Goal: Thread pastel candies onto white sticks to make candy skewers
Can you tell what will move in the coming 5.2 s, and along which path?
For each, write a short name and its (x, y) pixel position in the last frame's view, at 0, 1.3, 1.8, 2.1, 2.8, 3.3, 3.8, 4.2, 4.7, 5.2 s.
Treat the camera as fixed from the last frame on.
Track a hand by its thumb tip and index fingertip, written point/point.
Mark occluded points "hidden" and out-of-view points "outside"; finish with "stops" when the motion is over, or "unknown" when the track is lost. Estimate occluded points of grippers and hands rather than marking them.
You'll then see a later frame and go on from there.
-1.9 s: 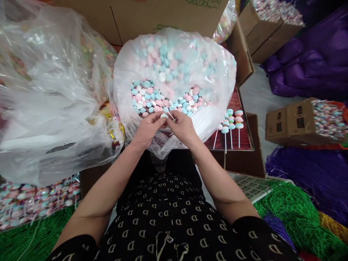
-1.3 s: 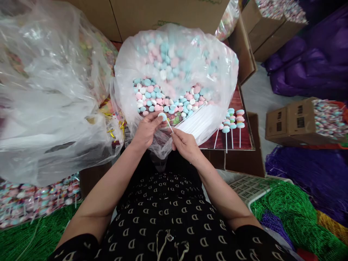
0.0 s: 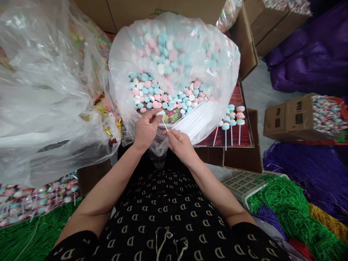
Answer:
white stick: (165, 126) (180, 122) (168, 122) (165, 122) (176, 121) (173, 124) (172, 125) (173, 126) (165, 124) (169, 128)
blue and white candy: (160, 114) (180, 117) (170, 124) (167, 125) (176, 118) (172, 120) (171, 122) (173, 123) (166, 127) (168, 125)
yellow gummy candy: hidden hidden hidden hidden hidden hidden hidden hidden (157, 111) (166, 119)
left hand: (161, 116)/(161, 109) (157, 118)/(158, 119) (157, 110)/(154, 111) (160, 109)/(155, 112) (149, 115)/(151, 116) (154, 120)/(155, 120) (152, 117)/(156, 117) (154, 118)/(156, 119) (159, 110)/(156, 111) (165, 119)/(166, 120)
right hand: (164, 131)/(160, 135) (178, 124)/(176, 130) (170, 131)/(165, 135) (167, 132)/(163, 136) (174, 123)/(171, 129) (170, 126)/(168, 132) (169, 129)/(166, 134) (171, 129)/(168, 134) (166, 133)/(164, 139) (165, 129)/(163, 136)

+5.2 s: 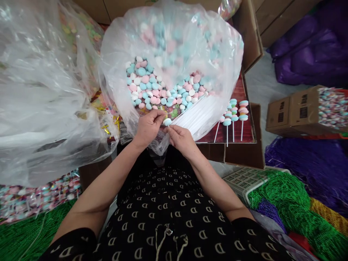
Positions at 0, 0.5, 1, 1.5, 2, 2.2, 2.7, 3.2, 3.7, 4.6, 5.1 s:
white stick: (168, 125) (175, 113) (160, 98) (167, 100) (172, 105) (173, 107) (173, 107) (171, 108) (171, 128) (167, 126) (166, 124)
blue and white candy: (167, 122) (174, 108) (156, 93) (164, 93) (170, 99) (170, 100) (172, 100) (171, 100) (168, 124) (164, 121) (164, 119)
yellow gummy candy: (165, 115) (171, 102) (151, 89) (160, 87) (167, 92) (167, 94) (169, 93) (168, 94) (165, 119) (163, 115) (162, 113)
pink and blue candy: hidden hidden hidden (156, 104) (161, 112) (161, 112) (163, 110) (160, 109) (157, 105) (158, 107) (159, 107)
left hand: (163, 116)/(165, 116) (152, 107)/(153, 107) (147, 110)/(150, 107) (146, 103)/(148, 100) (159, 106)/(157, 106) (160, 105)/(161, 110) (161, 107)/(158, 107) (167, 111)/(163, 107) (160, 101)/(159, 104) (161, 107)/(158, 104) (159, 108)/(160, 104)
right hand: (164, 126)/(162, 133) (170, 113)/(168, 120) (159, 103)/(157, 101) (157, 104)/(156, 104) (162, 110)/(161, 111) (163, 112)/(162, 112) (162, 111)/(166, 115) (164, 109)/(161, 113) (168, 132)/(161, 132) (163, 127)/(158, 132) (162, 125)/(156, 129)

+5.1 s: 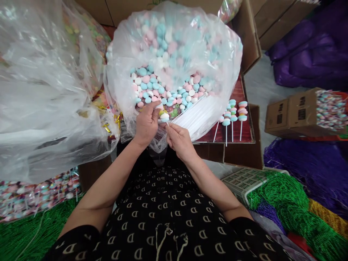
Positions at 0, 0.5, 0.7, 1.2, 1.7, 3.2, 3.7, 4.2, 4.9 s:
white stick: (166, 123) (170, 118) (167, 120) (168, 124) (174, 119) (174, 123) (173, 123) (174, 124) (173, 120)
blue and white candy: (164, 117) (168, 113) (165, 115) (166, 120) (171, 114) (172, 118) (171, 120) (172, 120) (172, 116)
yellow gummy candy: (163, 112) (166, 108) (163, 109) (166, 110) (169, 110) (170, 115) (169, 116) (170, 116) (170, 112)
pink and blue candy: (159, 107) (162, 101) (160, 104) (164, 110) (166, 105) (166, 112) (166, 112) (167, 112) (167, 108)
left hand: (160, 107)/(160, 103) (155, 101)/(159, 89) (149, 91)/(162, 92) (161, 98)/(169, 110) (159, 97)/(167, 96) (161, 103)/(163, 105) (163, 101)/(161, 103) (160, 103)/(159, 103) (162, 103)/(165, 103)
right hand: (162, 123)/(156, 128) (164, 119)/(159, 123) (165, 120)/(161, 123) (164, 123)/(163, 132) (171, 117)/(170, 125) (172, 124)/(167, 128) (172, 125)/(167, 130) (172, 125)/(167, 129) (169, 120)/(167, 126)

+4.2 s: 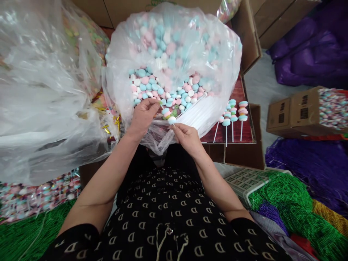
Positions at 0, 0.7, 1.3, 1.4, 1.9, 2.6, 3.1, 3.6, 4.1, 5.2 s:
white stick: (173, 125) (173, 121) (178, 119) (177, 119) (171, 126) (171, 127) (168, 125) (165, 123) (170, 118) (178, 115)
blue and white candy: (172, 120) (171, 117) (177, 114) (176, 115) (169, 122) (169, 122) (166, 121) (163, 118) (168, 112) (176, 110)
yellow gummy candy: (169, 117) (169, 113) (175, 111) (174, 111) (167, 119) (167, 120) (164, 117) (165, 113) (166, 109) (175, 106)
pink and blue candy: (166, 113) (167, 109) (172, 106) (172, 107) (164, 115) (165, 115) (160, 113) (159, 110) (165, 105) (173, 102)
green gummy candy: (161, 104) (164, 106) (171, 102) (171, 103) (162, 111) (163, 112) (158, 109) (161, 105) (164, 102) (172, 98)
orange gummy candy: hidden hidden hidden hidden (158, 108) (160, 109) (157, 105) (160, 102) (163, 99) (170, 95)
left hand: (159, 104)/(159, 104) (161, 104)/(164, 104) (153, 116)/(153, 118) (154, 115)/(154, 117) (158, 109)/(156, 110) (158, 109)/(160, 110) (154, 92)/(161, 109) (150, 97)/(159, 102) (147, 94)/(158, 92) (155, 103)/(158, 103)
right hand: (171, 126)/(166, 129) (168, 121)/(166, 127) (174, 118)/(170, 123) (174, 118)/(170, 124) (169, 127)/(165, 131) (169, 128)/(166, 132) (164, 125)/(162, 130) (163, 127)/(159, 127) (166, 121)/(163, 123) (172, 115)/(170, 120)

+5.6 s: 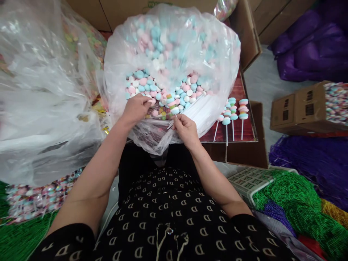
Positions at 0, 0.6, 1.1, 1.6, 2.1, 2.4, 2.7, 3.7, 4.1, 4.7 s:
white stick: (176, 116) (176, 116) (172, 111) (173, 112) (172, 112) (181, 110) (182, 110) (179, 112) (179, 112) (161, 104)
blue and white candy: (175, 111) (175, 111) (170, 106) (171, 107) (170, 106) (180, 104) (181, 105) (178, 107) (178, 107) (160, 100)
yellow gummy candy: (173, 107) (173, 108) (168, 103) (170, 103) (169, 103) (179, 100) (180, 101) (177, 103) (176, 103) hidden
pink and blue candy: (171, 102) (171, 104) (166, 98) (168, 98) (168, 98) (179, 95) (180, 96) (175, 98) (175, 97) (154, 97)
green gummy candy: (170, 99) (170, 100) (165, 95) (167, 94) (166, 94) (178, 90) (179, 91) (175, 94) (175, 92) hidden
orange gummy candy: (169, 96) (169, 97) (164, 90) (166, 90) (165, 90) (178, 87) (179, 88) (174, 90) (175, 89) hidden
left hand: (150, 103)/(153, 105) (155, 114)/(156, 114) (161, 112)/(158, 110) (160, 111)/(156, 110) (164, 110)/(164, 109) (157, 110)/(159, 105) (149, 101)/(151, 97) (155, 105)/(157, 104) (156, 106)/(158, 103) (152, 104)/(154, 103)
right hand: (171, 116)/(170, 122) (171, 117)/(169, 121) (165, 112)/(164, 115) (165, 113)/(166, 115) (164, 113)/(165, 115) (176, 108)/(173, 111) (177, 108)/(174, 112) (175, 112)/(171, 115) (174, 113)/(171, 116) (165, 106)/(162, 102)

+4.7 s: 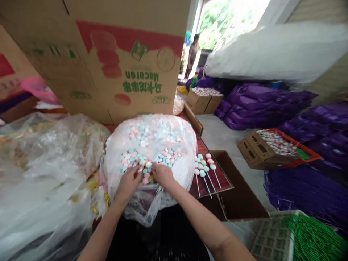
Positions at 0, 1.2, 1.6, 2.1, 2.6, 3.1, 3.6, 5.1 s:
white stick: (150, 167) (153, 170) (153, 177) (157, 178) (163, 195) (165, 196) (161, 193) (154, 187)
blue and white candy: (148, 165) (149, 166) (151, 172) (155, 174) (160, 191) (161, 192) (157, 190) (152, 182)
yellow gummy candy: hidden hidden hidden (153, 171) (157, 188) (158, 190) (155, 187) hidden
pink and blue candy: (144, 162) (146, 163) (147, 167) (151, 167) (154, 184) (155, 186) (152, 183) (148, 173)
green gummy candy: hidden hidden hidden (149, 164) (152, 181) (153, 184) (150, 179) hidden
orange gummy candy: hidden hidden hidden (149, 161) (151, 178) (151, 181) (149, 178) hidden
white round candy: hidden (147, 175) (145, 179) (145, 178) (147, 174) (149, 178) (148, 175) (142, 166)
left hand: (142, 170)/(144, 168) (148, 179)/(147, 174) (147, 180)/(145, 179) (148, 177)/(144, 177) (148, 175)/(146, 171) (151, 179)/(149, 174) (149, 178)/(149, 173) unknown
right hand: (153, 169)/(150, 166) (148, 175)/(152, 176) (146, 182)/(149, 180) (153, 181)/(152, 184) (159, 198)/(157, 202) (162, 198)/(159, 203) (156, 196)/(154, 202) (153, 192)/(149, 194)

